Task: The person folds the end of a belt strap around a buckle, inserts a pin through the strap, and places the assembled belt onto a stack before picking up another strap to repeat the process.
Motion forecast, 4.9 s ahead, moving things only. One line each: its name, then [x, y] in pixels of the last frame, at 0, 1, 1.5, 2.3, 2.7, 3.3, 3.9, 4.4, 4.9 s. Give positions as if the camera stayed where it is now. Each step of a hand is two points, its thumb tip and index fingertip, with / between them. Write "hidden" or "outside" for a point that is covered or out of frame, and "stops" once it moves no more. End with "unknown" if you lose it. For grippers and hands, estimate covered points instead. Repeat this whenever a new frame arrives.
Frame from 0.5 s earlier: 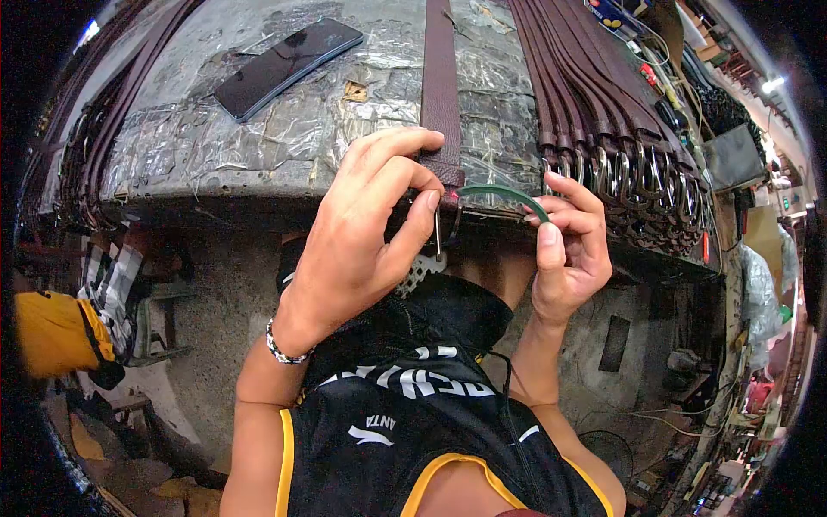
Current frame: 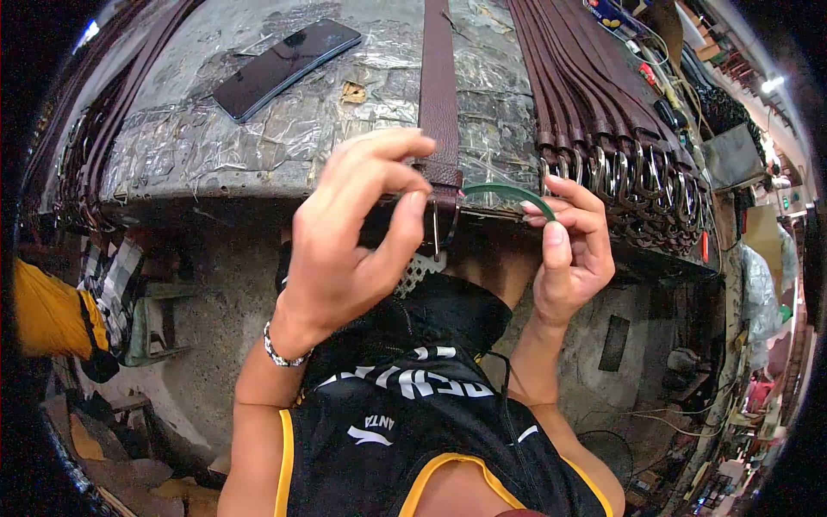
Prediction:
brown leather belt with buckle: [438, 119] [426, 120] [409, 109] [416, 111] [414, 117] [415, 119] [407, 119] stops
curved green strip with red tip: [514, 191] [547, 237] [574, 174] [492, 156] [459, 187] [454, 190] [477, 157] [464, 153] [459, 154]
left hand: [412, 197]/[414, 187] [390, 199]/[407, 212] [396, 204]/[356, 195] [407, 204]/[375, 203] [360, 198]/[360, 200] [362, 206]/[358, 209] [396, 192]/[360, 193] [402, 180]/[374, 169] [397, 179]/[371, 168]
right hand: [551, 220]/[552, 213] [580, 242]/[578, 234] [584, 220]/[581, 208] [521, 204]/[523, 197] [492, 221]/[503, 215] [488, 224]/[497, 217] [511, 201]/[513, 193] [496, 191]/[501, 186] [493, 193]/[498, 185]

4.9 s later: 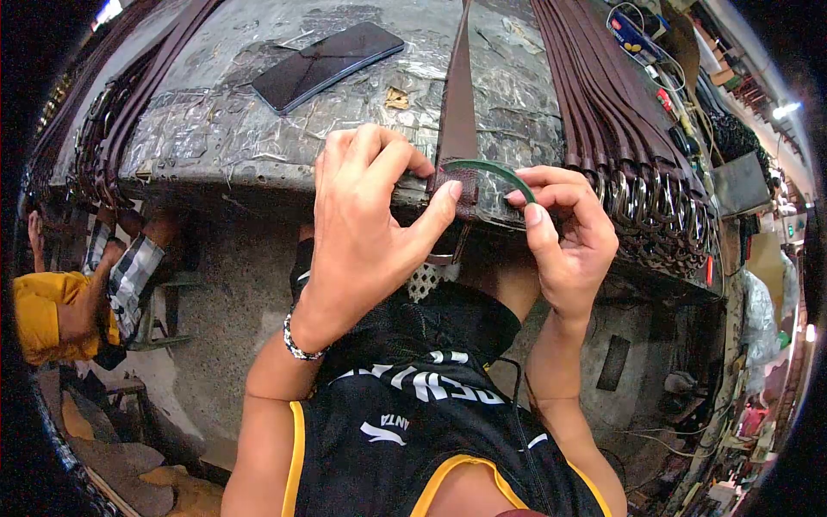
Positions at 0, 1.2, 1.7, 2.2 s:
curved green strip with red tip: [499, 169] [541, 192] [519, 213] [516, 215]
left hand: [440, 187]/[417, 174] [462, 222]/[472, 196] [434, 216]/[441, 205] [434, 216]/[441, 205]
right hand: [527, 209]/[532, 201] [559, 234]/[563, 231] [543, 248]/[550, 240] [539, 248]/[548, 240]

